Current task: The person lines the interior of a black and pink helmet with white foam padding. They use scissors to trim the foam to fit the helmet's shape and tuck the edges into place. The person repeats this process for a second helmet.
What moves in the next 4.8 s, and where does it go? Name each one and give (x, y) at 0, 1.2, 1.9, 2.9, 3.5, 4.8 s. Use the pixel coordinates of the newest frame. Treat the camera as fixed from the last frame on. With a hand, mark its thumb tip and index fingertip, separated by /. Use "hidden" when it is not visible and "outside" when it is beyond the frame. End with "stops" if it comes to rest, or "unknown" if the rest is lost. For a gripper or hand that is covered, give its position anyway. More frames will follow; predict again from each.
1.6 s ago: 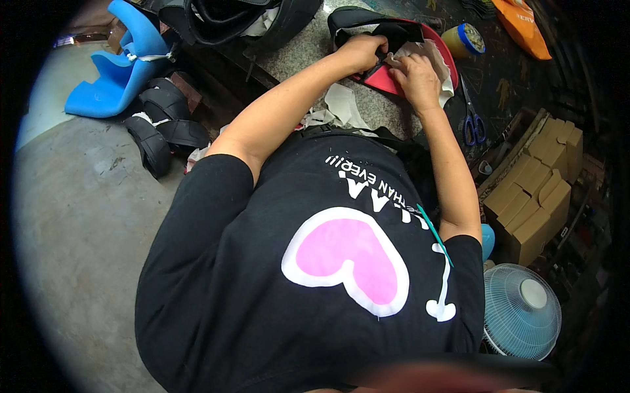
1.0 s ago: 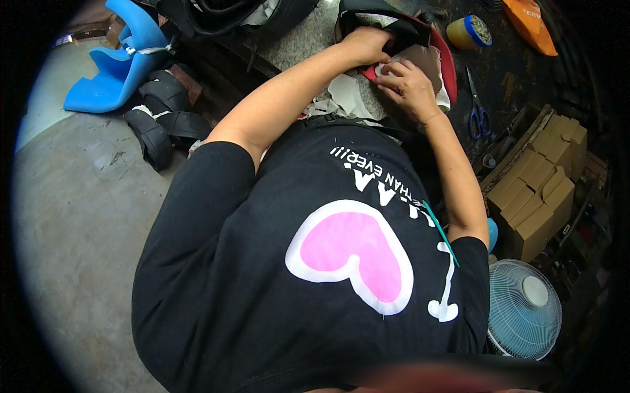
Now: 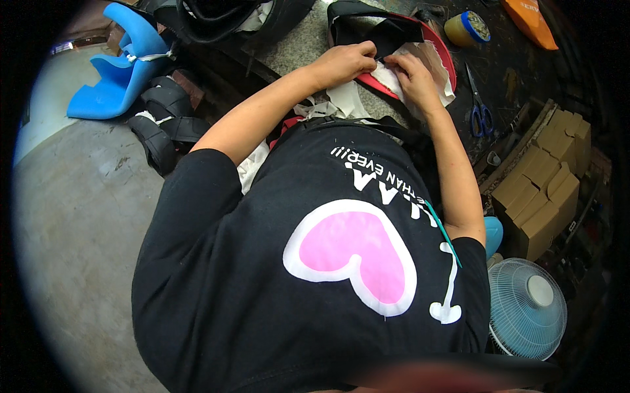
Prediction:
black and pink shoe upper with white lining: (396, 47) (393, 47) (401, 49) (379, 44) (379, 44) (379, 56)
glue jar with blue rim: (467, 29) (467, 29) (467, 29) (470, 35) (473, 39) (467, 44)
left hand: (367, 71)/(372, 68) (368, 93)/(379, 81) (393, 74)/(384, 67) (470, 44)/(481, 24) (474, 46)/(473, 22) (389, 42)/(398, 29)
right hand: (396, 70)/(386, 58) (392, 75)/(380, 63) (422, 36)/(452, 17) (452, 44)/(478, 37) (477, 58)/(472, 45) (406, 52)/(434, 31)

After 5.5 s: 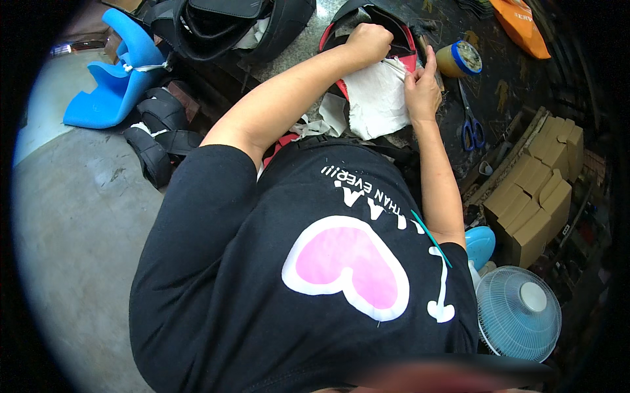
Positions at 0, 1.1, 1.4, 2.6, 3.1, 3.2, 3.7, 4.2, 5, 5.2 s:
left hand: (388, 46)/(385, 42) (390, 55)/(400, 51) (396, 61)/(400, 47) (398, 57)/(394, 45) (396, 55)/(394, 43) (394, 55)/(393, 44) (389, 52)/(411, 49) (390, 46)/(402, 47) (396, 55)/(398, 50) (395, 46)/(401, 42)
right hand: (409, 73)/(433, 49) (401, 60)/(436, 42) (407, 61)/(439, 43) (403, 59)/(431, 40) (409, 65)/(411, 54) (411, 68)/(413, 55) (411, 72)/(412, 54) (396, 73)/(409, 53) (392, 76)/(398, 64) (397, 70)/(400, 64)

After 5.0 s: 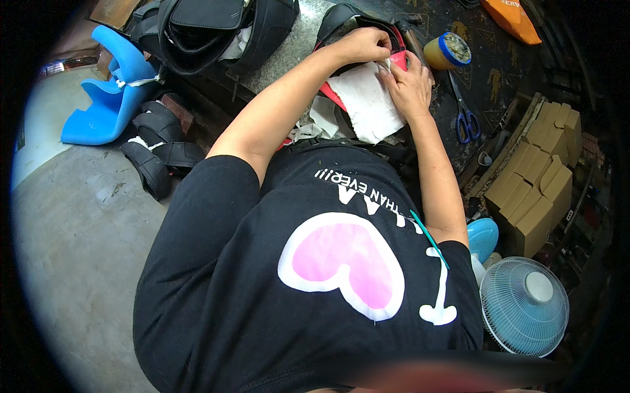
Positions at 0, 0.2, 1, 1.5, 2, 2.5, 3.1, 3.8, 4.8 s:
left hand: (384, 53)/(386, 47) (382, 43)/(388, 38) (383, 45)/(386, 33) (383, 45)/(390, 32) (379, 36)/(383, 27) (376, 33)/(382, 28) (372, 33)/(380, 29) (458, 56)/(457, 31) (339, 69)/(335, 60)
right hand: (381, 74)/(386, 61) (385, 67)/(388, 61) (395, 56)/(406, 40) (392, 62)/(391, 45) (388, 59)/(391, 43) (376, 60)/(385, 43) (396, 66)/(404, 58) (472, 81)/(465, 66) (409, 46)/(438, 15)

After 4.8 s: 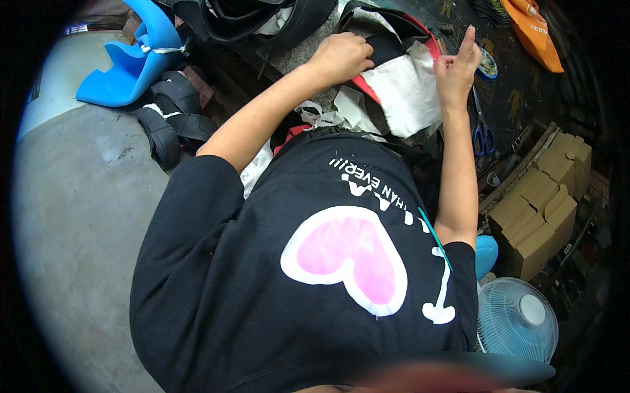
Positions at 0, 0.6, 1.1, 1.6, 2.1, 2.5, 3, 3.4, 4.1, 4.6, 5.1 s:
black and pink shoe upper with white lining: (394, 67) (401, 57) (399, 55) (398, 53) (396, 55) (396, 58) (415, 71) (531, 113) (522, 119) stops
black and pink shoe upper with white lining: hidden hidden hidden hidden hidden hidden outside outside outside outside (424, 52)
left hand: (368, 64)/(366, 55) (364, 62)/(361, 59) (363, 64)/(361, 59) (363, 63)/(359, 61) (364, 64)/(359, 59) (366, 66)/(360, 61) (376, 68)/(376, 63) (372, 65)/(384, 52) (235, 22)/(233, 12) outside (367, 8)/(366, 19)
right hand: (439, 53)/(470, 28) (390, 88)/(383, 69) (375, 92)/(366, 76) (371, 86)/(368, 67) (369, 96)/(367, 77) (374, 100)/(373, 86) (460, 91)/(488, 59) (548, 136)/(571, 134) (473, 75)/(496, 55) (472, 67)/(490, 70) (483, 76)/(512, 63)

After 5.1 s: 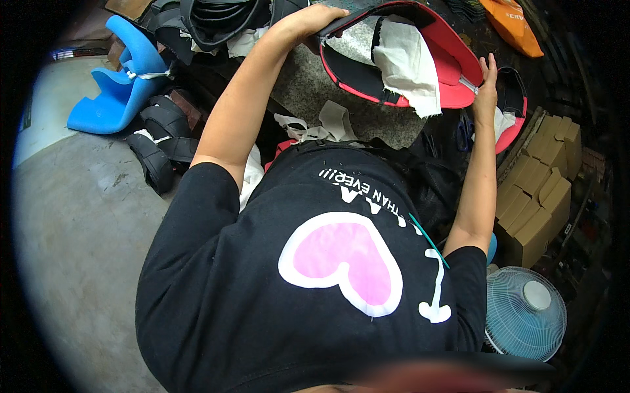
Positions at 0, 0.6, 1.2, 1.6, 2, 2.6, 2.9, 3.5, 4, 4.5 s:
black and pink shoe upper with white lining: (402, 56) (389, 54) (388, 66) (367, 68) (355, 61) (357, 64) (360, 64) (361, 66) (366, 72) (368, 75)
left hand: (343, 18)/(343, 30) (379, 28)/(378, 18) (396, 97)/(420, 77) (381, 59)/(380, 55) (367, 70)/(377, 35) (366, 67)/(376, 28) (372, 67)/(376, 30) (380, 83)/(376, 28) (382, 89)/(383, 37) (382, 69)/(384, 61)
right hand: (463, 73)/(490, 56) (383, 80)/(394, 49) (439, 87)/(455, 73) (400, 60)/(415, 41) (386, 56)/(396, 37) (379, 69)/(393, 50) (390, 80)/(402, 68) (379, 58)/(387, 51) (398, 61)/(401, 68) (392, 61)/(396, 67)

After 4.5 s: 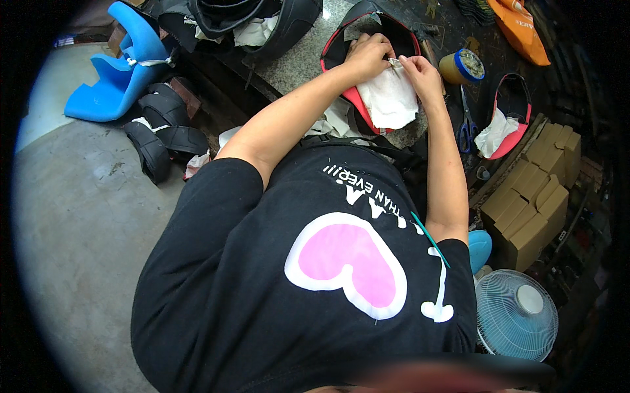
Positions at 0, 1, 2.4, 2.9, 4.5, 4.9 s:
left hand: (389, 65)/(391, 58) (390, 60)/(389, 56) (392, 69)/(391, 55) (388, 107)/(406, 91) (402, 64)/(401, 55) (398, 59)/(395, 56)
right hand: (400, 58)/(403, 65) (398, 61)/(396, 65) (409, 61)/(409, 60) (413, 62)/(415, 65) (459, 141)/(473, 136) (462, 131)/(462, 128)

